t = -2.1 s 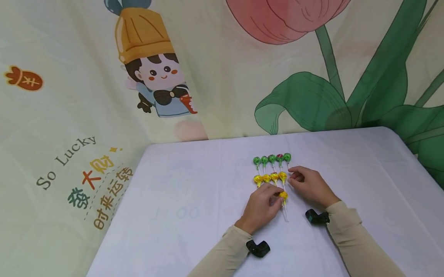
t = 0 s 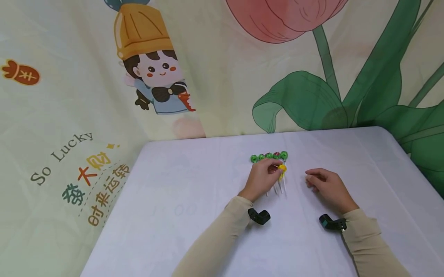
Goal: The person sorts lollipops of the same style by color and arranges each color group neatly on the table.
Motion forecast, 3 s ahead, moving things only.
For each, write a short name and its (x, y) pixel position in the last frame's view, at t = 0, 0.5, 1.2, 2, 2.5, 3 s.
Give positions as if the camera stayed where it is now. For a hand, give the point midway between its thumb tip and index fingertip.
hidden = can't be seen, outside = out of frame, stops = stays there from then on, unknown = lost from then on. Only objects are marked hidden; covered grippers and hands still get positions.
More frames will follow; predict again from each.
yellow lollipop: (282, 168) (286, 165) (289, 167) (291, 177) (290, 175) hidden
left hand: (270, 166) (274, 164) (277, 166) (278, 167) (279, 171) unknown

